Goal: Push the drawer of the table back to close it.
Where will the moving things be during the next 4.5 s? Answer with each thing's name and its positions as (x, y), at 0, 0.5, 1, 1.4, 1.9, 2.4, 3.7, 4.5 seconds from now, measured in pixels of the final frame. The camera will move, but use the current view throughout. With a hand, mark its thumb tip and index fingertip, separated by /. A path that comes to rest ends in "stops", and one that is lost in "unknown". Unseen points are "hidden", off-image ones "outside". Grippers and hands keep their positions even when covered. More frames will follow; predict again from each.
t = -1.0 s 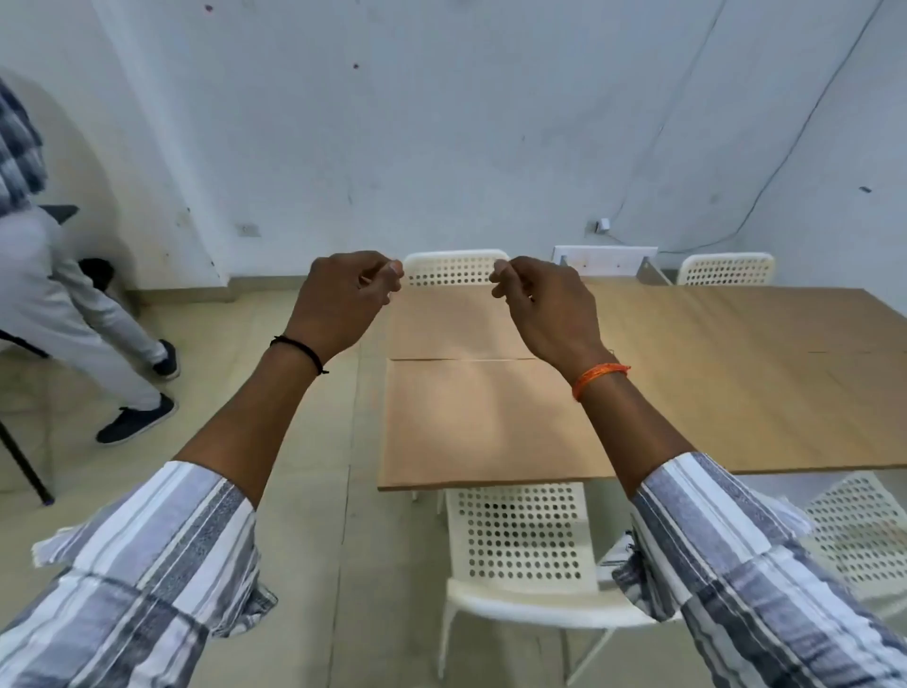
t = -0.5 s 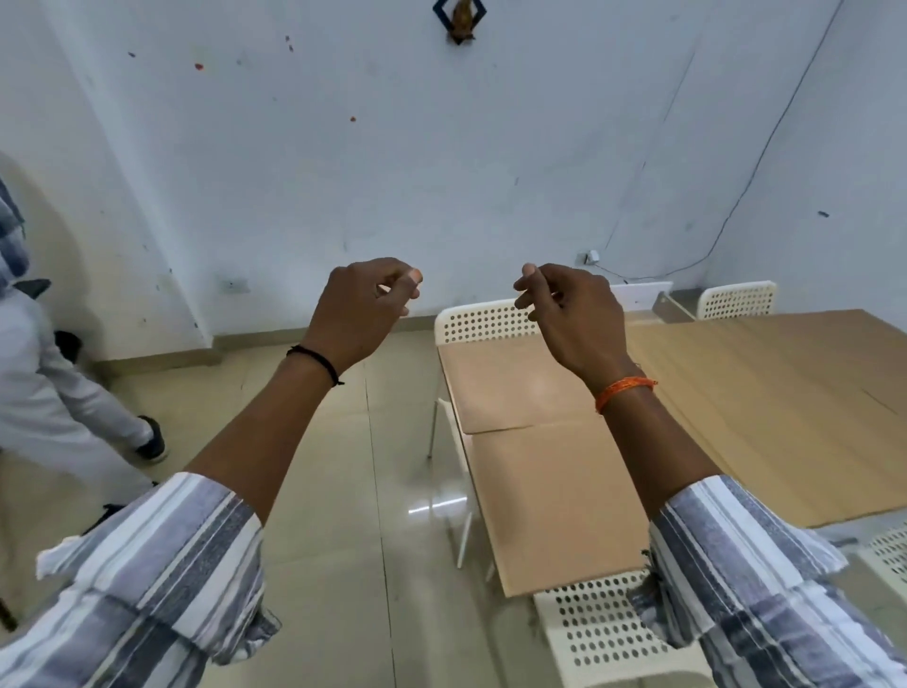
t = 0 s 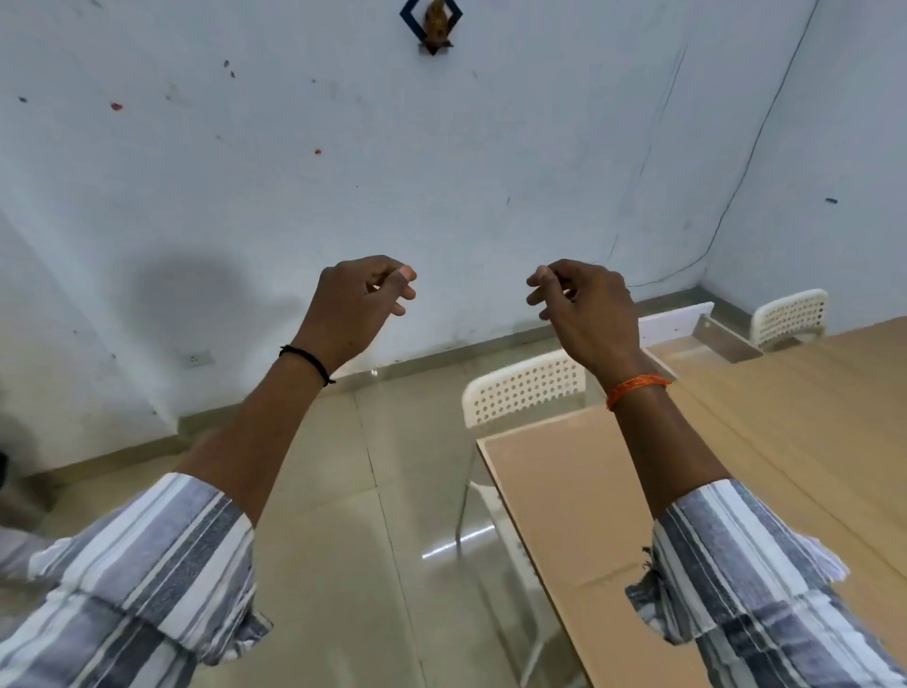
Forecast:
white table drawer with metal handle: (689, 343) (689, 343) (689, 343) (689, 343) (689, 343) (689, 343) (705, 347) (738, 375)
left hand: (403, 271)/(412, 284) (377, 189)/(386, 200) (442, 147)/(447, 157) (550, 138)/(553, 148) (649, 149)/(652, 159) (701, 191)/(698, 202) (728, 308)/(725, 306) (797, 336)/(787, 351)
right hand: (543, 265)/(529, 285) (457, 208)/(451, 214) (489, 165)/(487, 166) (584, 160)/(582, 161) (662, 175)/(662, 177) (683, 220)/(685, 221) (655, 329)/(648, 340) (718, 374)/(708, 389)

